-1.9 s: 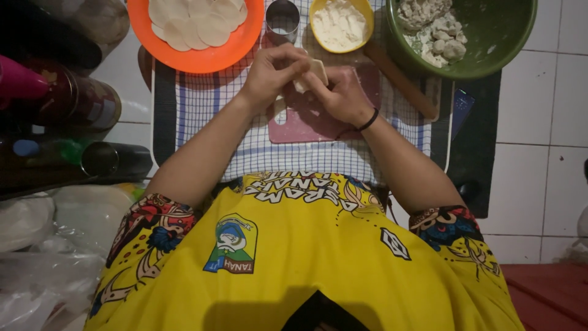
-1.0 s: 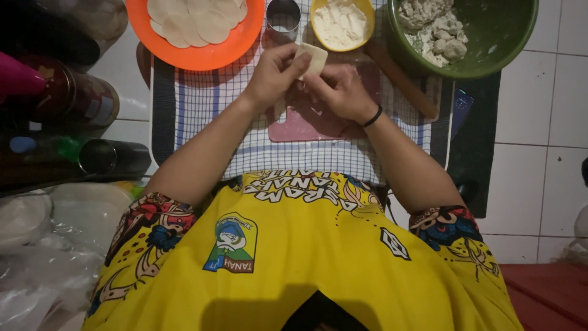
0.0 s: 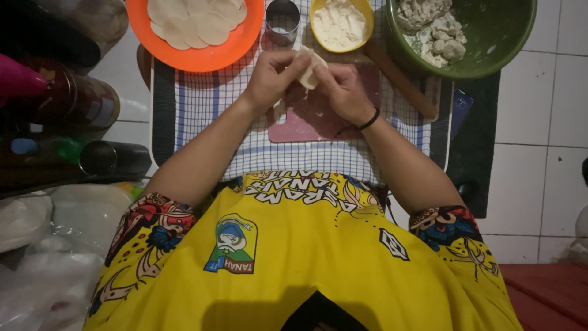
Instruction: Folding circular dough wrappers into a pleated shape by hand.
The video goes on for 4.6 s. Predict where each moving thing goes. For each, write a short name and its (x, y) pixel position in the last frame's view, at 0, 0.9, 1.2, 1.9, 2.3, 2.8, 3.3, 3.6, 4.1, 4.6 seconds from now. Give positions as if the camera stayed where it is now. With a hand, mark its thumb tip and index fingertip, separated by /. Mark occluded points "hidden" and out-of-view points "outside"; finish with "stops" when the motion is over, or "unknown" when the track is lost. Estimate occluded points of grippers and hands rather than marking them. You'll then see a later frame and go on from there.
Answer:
pale round dough wrapper: (311, 68) (305, 73) (305, 67) (302, 70) (301, 79) (300, 73) (307, 66) (308, 63) (304, 72) (304, 72)
left hand: (307, 61)/(313, 72) (309, 64)/(313, 70) (301, 53)/(305, 69) (300, 52)/(301, 69) (307, 61)/(303, 70) (303, 54)/(306, 64) (300, 52)/(305, 59) (303, 57)/(306, 64) (308, 64)/(307, 73) (309, 63)/(313, 68)
right hand: (319, 70)/(315, 89) (315, 74)/(311, 87) (315, 72)/(309, 86) (308, 78)/(305, 87) (307, 79)/(308, 89) (306, 80)/(311, 93) (317, 72)/(318, 88) stops

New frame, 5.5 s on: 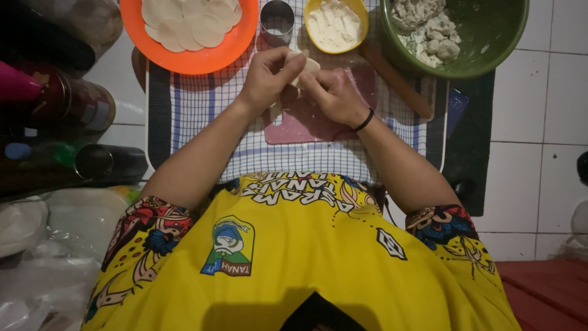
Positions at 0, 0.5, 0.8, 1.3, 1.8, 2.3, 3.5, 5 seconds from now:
pale round dough wrapper: (302, 67) (302, 64) (299, 78) (300, 79) (301, 79) (300, 80) (302, 64) (299, 69)
left hand: (302, 61)/(302, 71) (298, 56)/(300, 67) (304, 64)/(307, 70) (300, 57)/(301, 72) (304, 64)/(307, 68) (303, 63)/(308, 67) (306, 64)/(311, 59) (301, 62)/(311, 68)
right hand: (303, 81)/(304, 96) (313, 74)/(303, 70) (309, 76)/(310, 90) (309, 82)/(308, 98) (311, 71)/(308, 83) (303, 79)/(298, 83) (304, 78)/(301, 87) (303, 78)/(301, 92)

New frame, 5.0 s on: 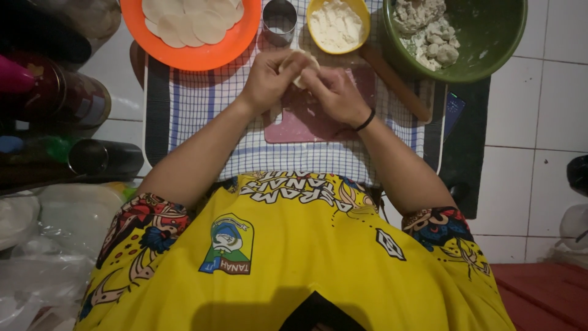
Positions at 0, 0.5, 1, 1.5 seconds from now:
left hand: (304, 61)/(313, 68) (307, 65)/(316, 61) (306, 63)/(314, 70) (306, 64)/(319, 56)
right hand: (305, 78)/(302, 92) (312, 71)/(312, 87) (308, 77)/(310, 90) (307, 77)/(303, 71)

